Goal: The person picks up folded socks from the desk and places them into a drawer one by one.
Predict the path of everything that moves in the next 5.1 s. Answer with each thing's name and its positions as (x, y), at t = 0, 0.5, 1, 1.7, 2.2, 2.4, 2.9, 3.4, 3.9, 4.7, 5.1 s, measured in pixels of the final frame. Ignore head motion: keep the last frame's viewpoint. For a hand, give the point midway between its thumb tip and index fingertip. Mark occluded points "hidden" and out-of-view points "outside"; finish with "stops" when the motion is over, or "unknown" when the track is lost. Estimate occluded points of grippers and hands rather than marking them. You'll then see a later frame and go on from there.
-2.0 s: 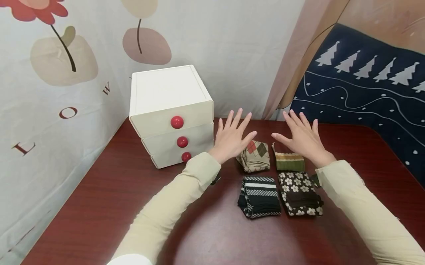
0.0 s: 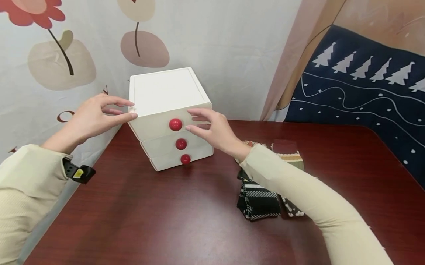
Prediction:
white drawer with red knob: (173, 124) (173, 124) (174, 131) (183, 154) (184, 163) stops
right hand: (181, 120) (168, 125) (170, 136) (182, 167) (184, 179) (185, 179) (258, 146) (289, 146) (287, 148) stops

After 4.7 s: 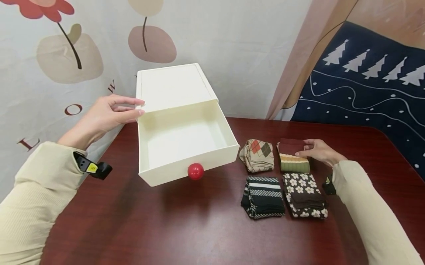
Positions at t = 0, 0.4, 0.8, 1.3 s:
right hand: (294, 148) (292, 150) (295, 147) (297, 133)

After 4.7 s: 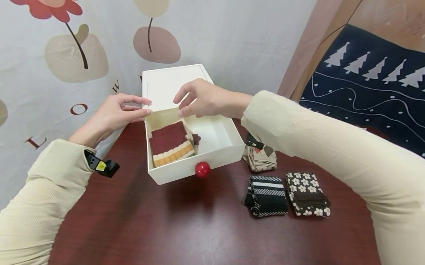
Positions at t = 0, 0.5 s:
right hand: (171, 110) (213, 109)

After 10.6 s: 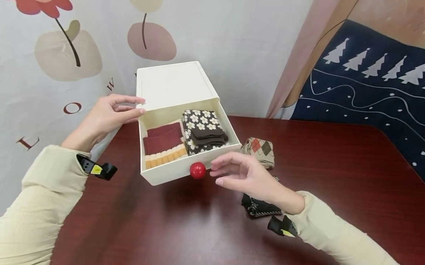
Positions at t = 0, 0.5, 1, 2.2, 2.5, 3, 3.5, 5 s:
white drawer with red knob: (193, 161) (192, 161) (194, 157) (184, 122) (183, 119) stops
white drawer with red knob: hidden hidden hidden (184, 139) (184, 139) (184, 139) (185, 139) (195, 169)
right hand: (208, 175) (197, 175) (196, 170) (179, 122) (179, 119) (184, 128) (181, 141) (194, 180)

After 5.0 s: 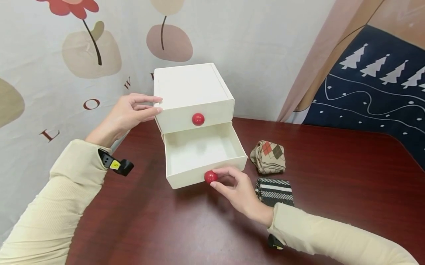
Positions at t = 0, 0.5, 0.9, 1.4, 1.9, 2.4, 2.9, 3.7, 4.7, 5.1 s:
white drawer with red knob: (207, 169) (207, 176) stops
black and white striped socks: (276, 192) (276, 192) (276, 192) (276, 192) (276, 192) (276, 192) (277, 197) (276, 199) (280, 195) (288, 182)
right hand: (206, 179) (206, 189) (208, 194) (254, 178) (272, 180) (268, 184) (267, 184) (269, 187) (271, 182) (280, 168)

